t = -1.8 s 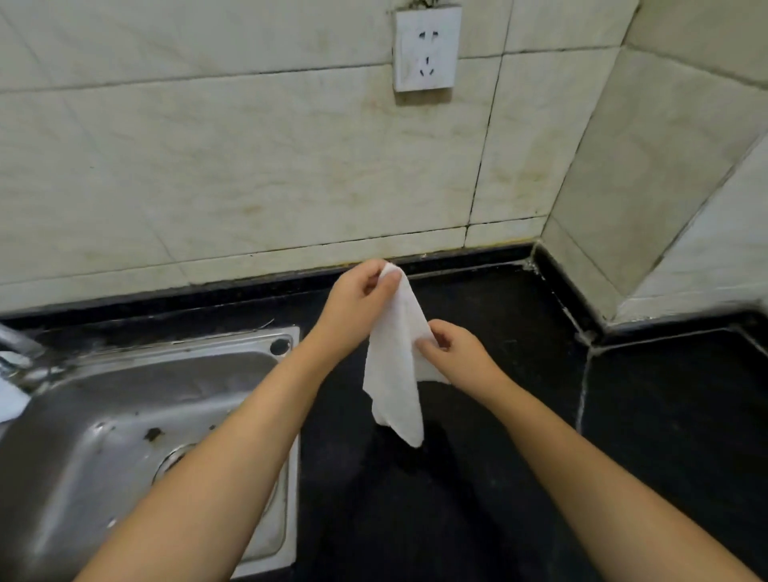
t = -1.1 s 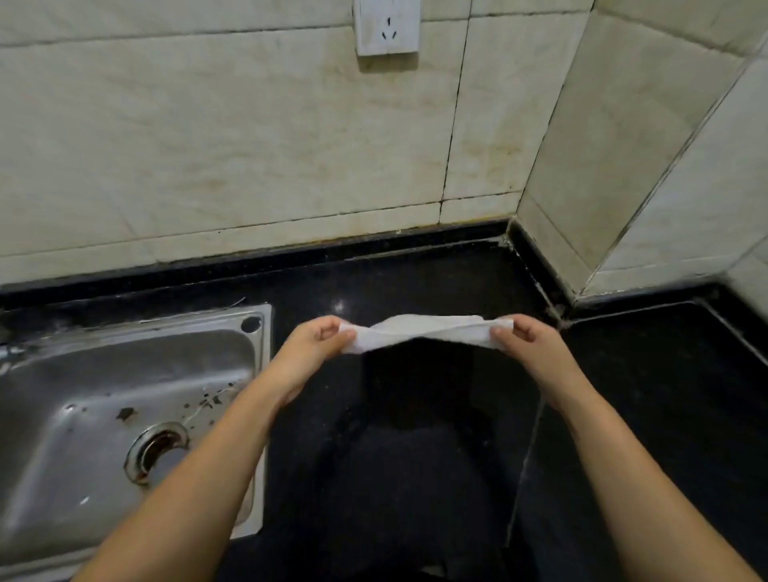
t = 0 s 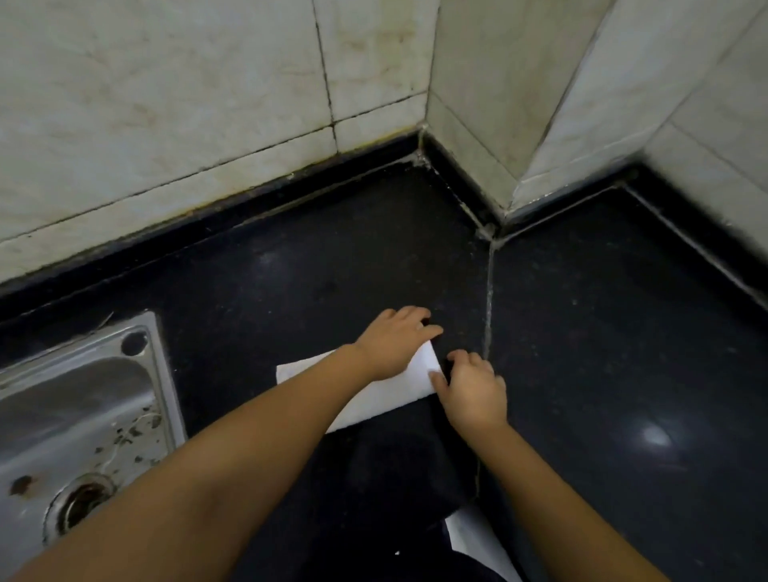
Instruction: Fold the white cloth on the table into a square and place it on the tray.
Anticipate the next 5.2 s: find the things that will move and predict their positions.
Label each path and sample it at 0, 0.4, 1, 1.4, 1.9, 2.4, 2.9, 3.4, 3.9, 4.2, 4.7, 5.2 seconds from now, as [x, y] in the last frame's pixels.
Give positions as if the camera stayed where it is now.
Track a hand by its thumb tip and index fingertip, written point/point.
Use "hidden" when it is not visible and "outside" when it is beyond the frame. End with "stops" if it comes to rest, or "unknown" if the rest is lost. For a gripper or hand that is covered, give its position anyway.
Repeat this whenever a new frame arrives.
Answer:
white cloth: [378, 390] [348, 384] [354, 319] [373, 409] [374, 387] [373, 413] [385, 418] outside hidden hidden hidden hidden
left hand: [402, 339]/[437, 317] [386, 326]/[392, 315] [328, 359]/[337, 354] [346, 420]/[346, 424] [343, 356]/[345, 338] [362, 385]/[352, 388] [371, 398]/[379, 387] outside unknown
right hand: [436, 363]/[451, 351] [421, 351]/[422, 351] [399, 357]/[396, 358] [410, 407]/[408, 409] [400, 348]/[403, 344] [407, 395]/[422, 379] [417, 410]/[398, 396] outside unknown

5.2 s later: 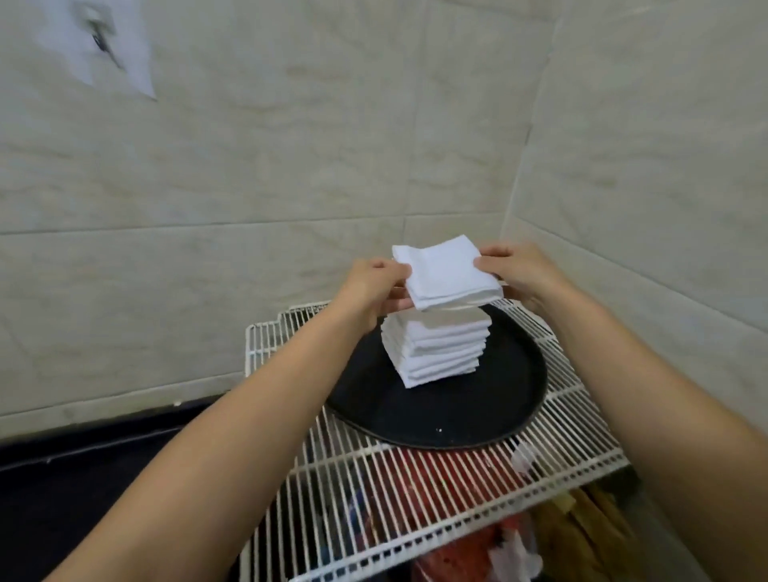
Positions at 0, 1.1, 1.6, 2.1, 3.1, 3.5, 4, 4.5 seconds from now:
right hand: [477, 267]/[467, 260] outside unknown

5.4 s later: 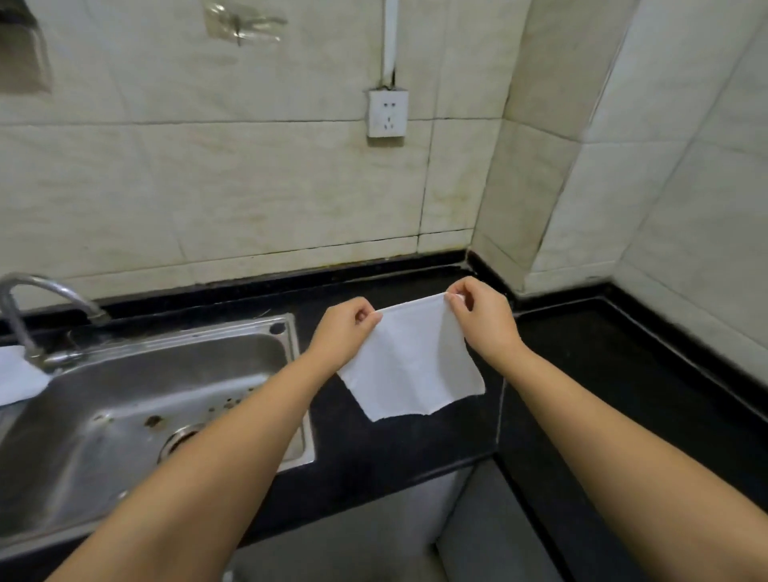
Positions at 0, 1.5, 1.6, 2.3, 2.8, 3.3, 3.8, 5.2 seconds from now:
white cloth: [412, 358] [428, 398] [427, 404] [455, 307] [447, 383] [441, 378] [443, 384] outside
left hand: [378, 314]/[375, 323] [423, 368]/[434, 355] [452, 375]/[473, 366] [443, 277]/[442, 273] [429, 416]/[429, 408] [422, 357]/[422, 354] [438, 363]/[444, 354] [563, 544]/[582, 559]
right hand: [452, 292]/[447, 298] [470, 375]/[476, 375] [471, 390]/[482, 396] [482, 284]/[482, 284] [477, 425]/[475, 420] [462, 356]/[461, 360] [470, 363]/[476, 361] outside

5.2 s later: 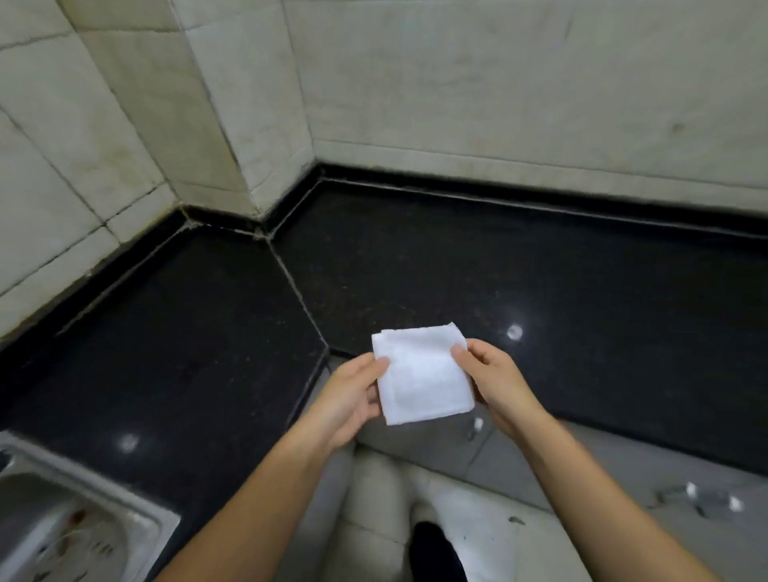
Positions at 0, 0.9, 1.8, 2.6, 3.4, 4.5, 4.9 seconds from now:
white cloth: [422, 373] outside outside outside hidden hidden hidden
left hand: [387, 359]/[403, 355] outside outside outside outside outside unknown

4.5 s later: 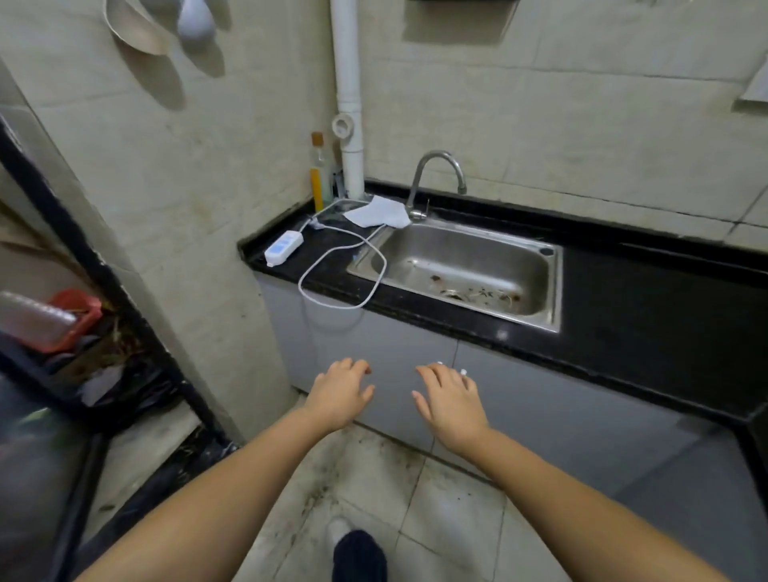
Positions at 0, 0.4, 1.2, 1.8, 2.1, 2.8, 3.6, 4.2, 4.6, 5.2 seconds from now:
white cloth: [379, 212] [379, 212] [380, 208] [394, 198] [424, 225] [661, 261] [729, 299] [694, 331] [690, 336] [684, 344]
left hand: [372, 383]/[367, 367] [333, 265]/[332, 259] [375, 226]/[377, 220] [384, 205]/[382, 209] [418, 201]/[423, 189] [651, 226]/[640, 228] [676, 249]/[685, 249] [639, 319]/[645, 317] [643, 334]/[638, 333] [639, 310]/[637, 310]
right hand: [414, 388]/[416, 366] [374, 263]/[378, 255] [402, 221]/[409, 230] [405, 189]/[403, 189] [421, 200]/[419, 204] [697, 244]/[702, 251] outside [757, 365]/[749, 359] [747, 371]/[734, 372] [744, 345]/[741, 347]

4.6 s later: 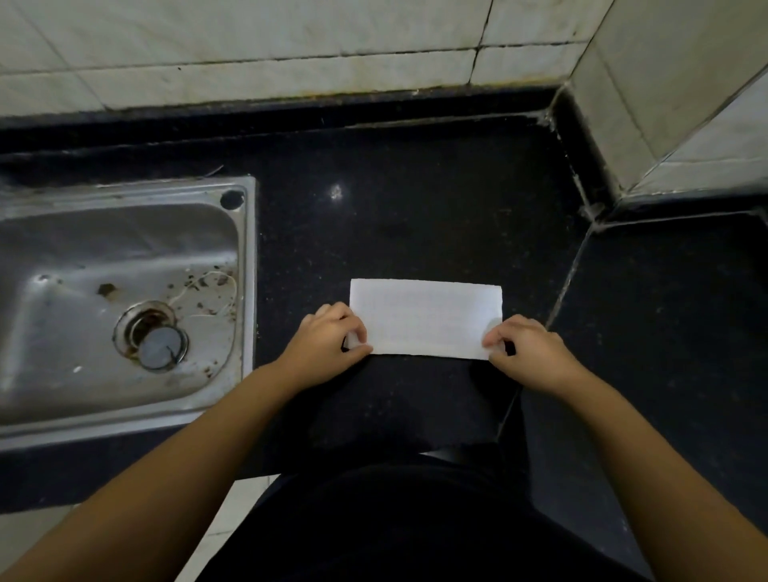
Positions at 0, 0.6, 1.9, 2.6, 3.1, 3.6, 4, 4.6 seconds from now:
white cloth: [426, 318] [426, 320] [453, 304] [429, 327] [428, 327] [436, 314] [495, 340] outside
left hand: [369, 343]/[365, 337] [367, 279]/[367, 278] [427, 287]/[423, 286] [413, 317]/[408, 274] [388, 305]/[375, 294] [409, 299]/[404, 303] [462, 316]/[472, 308] outside
right hand: [492, 349]/[482, 343] [492, 287]/[490, 288] [494, 280]/[483, 279] [451, 310]/[456, 277] [477, 317]/[486, 311] [458, 317]/[461, 314] [520, 351]/[516, 343] outside

